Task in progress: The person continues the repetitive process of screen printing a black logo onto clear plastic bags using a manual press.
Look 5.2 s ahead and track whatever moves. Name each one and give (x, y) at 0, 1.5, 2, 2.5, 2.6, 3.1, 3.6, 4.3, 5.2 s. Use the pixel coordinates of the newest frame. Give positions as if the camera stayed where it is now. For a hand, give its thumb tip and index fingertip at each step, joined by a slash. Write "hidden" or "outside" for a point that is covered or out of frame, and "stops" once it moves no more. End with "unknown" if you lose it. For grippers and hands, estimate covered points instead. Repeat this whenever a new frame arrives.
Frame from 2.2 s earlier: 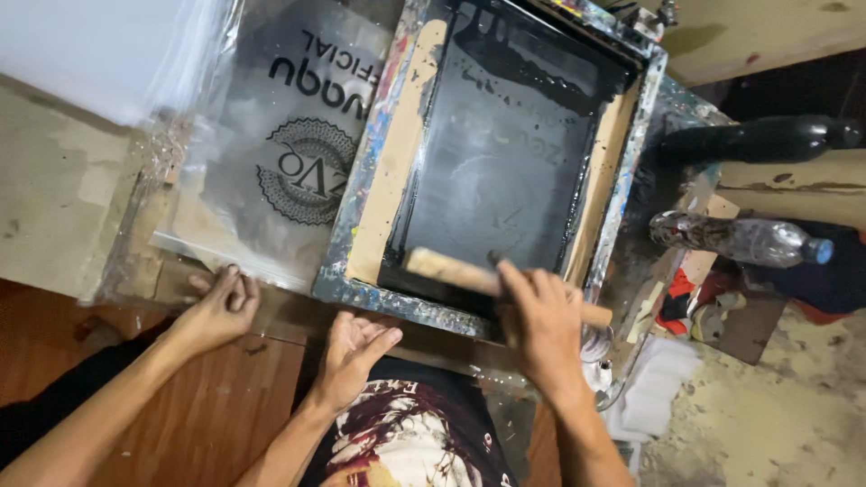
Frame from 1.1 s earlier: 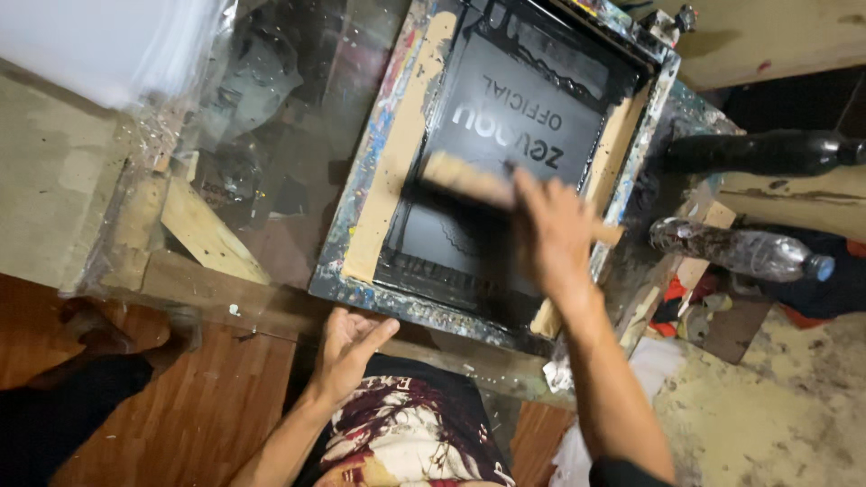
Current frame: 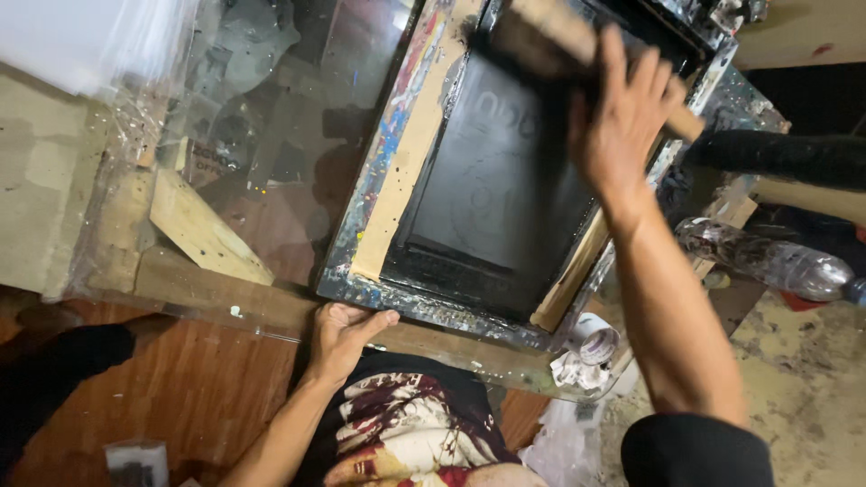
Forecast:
wooden squeegee: (605, 65) hidden hidden hidden outside (586, 320) (543, 240) (510, 260) (616, 47)
paint-splattered screen printing frame: (525, 156) hidden hidden hidden (658, 205) (560, 188) (533, 153) (527, 145) (524, 159)
clear plastic bag with logo: hidden (489, 212) (491, 208) (266, 198) (230, 189) (194, 227) (194, 227) hidden hidden
left hand: (395, 324)/(397, 326) (382, 273)/(381, 266) (397, 283)/(399, 267) (91, 227)/(29, 188) (10, 229)/outside (414, 401)/(381, 372) (394, 351)/(363, 340) (378, 310)/(363, 292) (382, 321)/(378, 318)

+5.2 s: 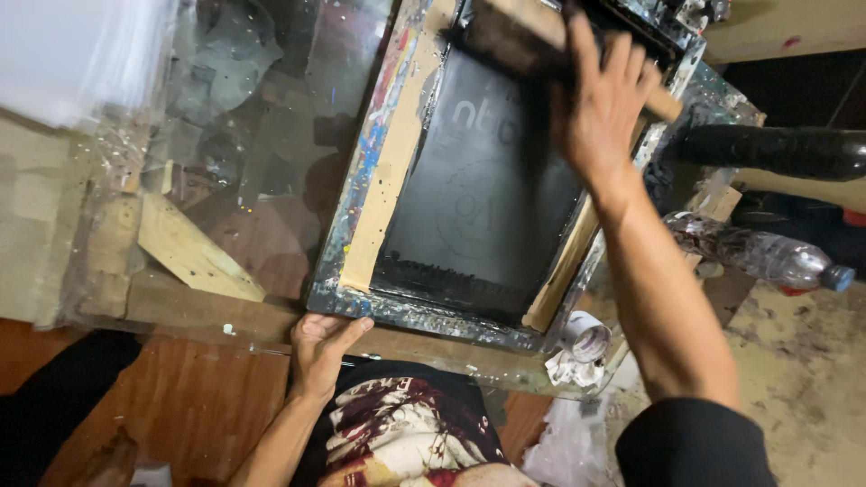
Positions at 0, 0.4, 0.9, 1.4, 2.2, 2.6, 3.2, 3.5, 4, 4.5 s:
wooden squeegee: (582, 51) (552, 180) outside outside (788, 353) (570, 306) (573, 62) (504, 258) (493, 270) (573, 55)
paint-splattered screen printing frame: (503, 162) (513, 160) (652, 192) (676, 196) (612, 257) (522, 180) (501, 155) stops
clear plastic bag with logo: hidden hidden (468, 275) (472, 228) (265, 207) (265, 207) hidden hidden hidden hidden
left hand: (372, 328)/(368, 325) (383, 367)/(359, 358) (404, 335)/(376, 276) (369, 290)/(367, 286) (133, 320)/(67, 313) (407, 386)/(385, 358) (393, 349)/(362, 343) (388, 341)/(365, 323) (381, 317)/(375, 309) (380, 328)/(382, 329)
right hand: (550, 100)/(573, 29) (568, 215)/(574, 174) outside outside (819, 425)/outside (597, 344)/(614, 321) (564, 100)/(570, 56) (506, 273)/(496, 250) (484, 290)/(483, 260) (549, 107)/(572, 38)

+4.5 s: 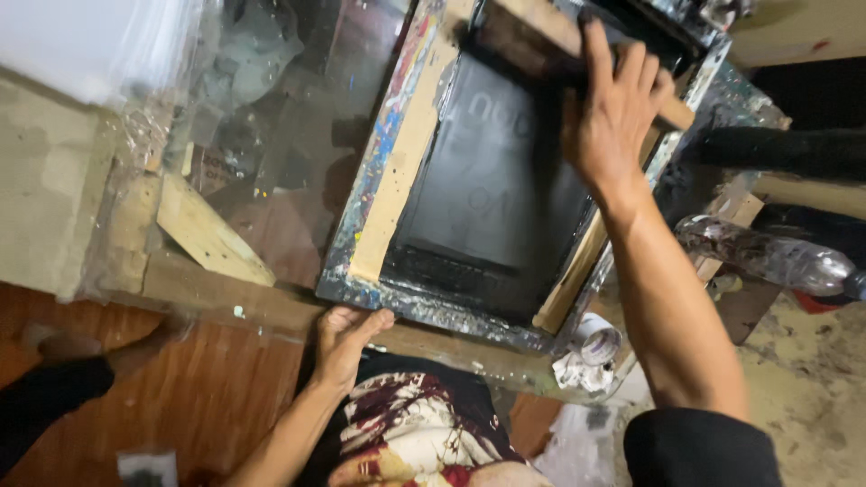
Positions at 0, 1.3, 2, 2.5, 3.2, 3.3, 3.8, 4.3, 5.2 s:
wooden squeegee: (593, 57) outside outside (711, 328) (549, 197) (573, 129) (507, 246) (517, 214) (617, 306)
paint-splattered screen printing frame: (521, 156) (684, 142) (675, 197) (581, 224) (526, 164) (521, 164) (522, 161) (524, 163) (565, 187)
clear plastic bag with logo: hidden (496, 284) (481, 334) (202, 383) (202, 383) (202, 383) (202, 383) hidden hidden
left hand: (388, 325)/(390, 325) (393, 277)/(389, 281) (323, 263)/(318, 260) (229, 331)/(167, 299) (399, 355)/(365, 337) (399, 352)/(362, 337) (384, 313)/(368, 299) (381, 319)/(366, 307) (445, 430)/(412, 354)
right hand: (566, 108)/(592, 39) outside outside (744, 405)/(789, 409) (549, 227)/(550, 182) (573, 164)/(574, 111) (509, 285)/(505, 240) (509, 248)/(512, 203) (689, 371)/(704, 319)

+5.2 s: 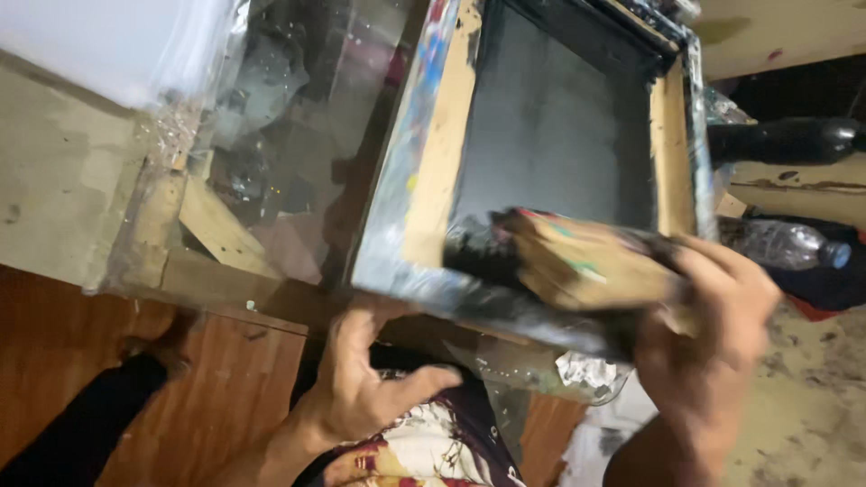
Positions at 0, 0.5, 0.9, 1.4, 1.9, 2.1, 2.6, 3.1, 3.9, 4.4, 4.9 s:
wooden squeegee: (602, 264) (767, 182) outside outside (603, 280) (551, 294) (533, 207) (541, 147) (540, 152) (601, 22) (520, 211)
paint-splattered screen printing frame: (548, 156) (616, 123) (662, 102) (624, 117) (555, 173) (530, 170) (514, 161) (508, 161) (512, 164) (503, 156) (515, 159)
clear plastic bag with logo: hidden (483, 209) (482, 213) (427, 222) (267, 238) (267, 238) (267, 238) hidden hidden hidden hidden
left hand: (450, 384)/(417, 318) (388, 279)/(357, 236) (395, 270)/(391, 251) (265, 249)/(253, 229) (369, 354)/(354, 318) (414, 367)/(398, 331) (405, 345)/(367, 337) (393, 321)/(363, 320) (391, 317)/(380, 306) (382, 312)/(353, 342) (373, 322)/(375, 328)

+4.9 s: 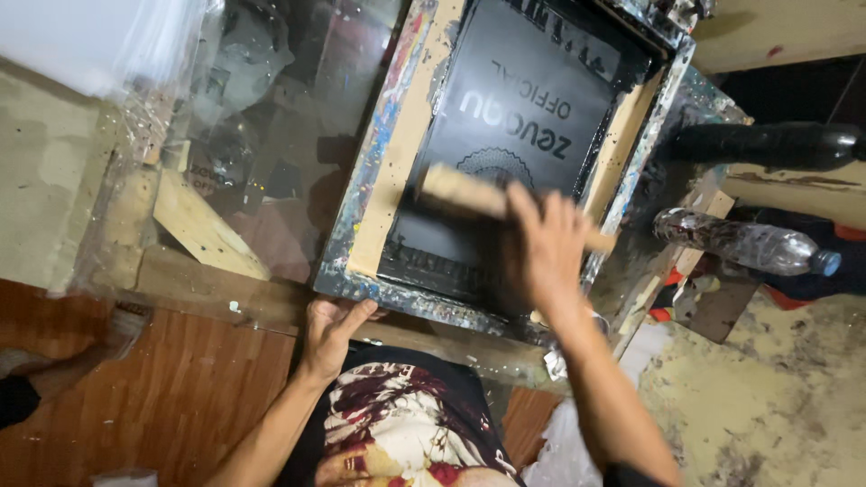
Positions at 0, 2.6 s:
wooden squeegee: (517, 210) outside
paint-splattered screen printing frame: (511, 152) (649, 153)
left hand: (363, 319)/(365, 325) (378, 273)/(374, 255)
right hand: (511, 248)/(512, 198) outside

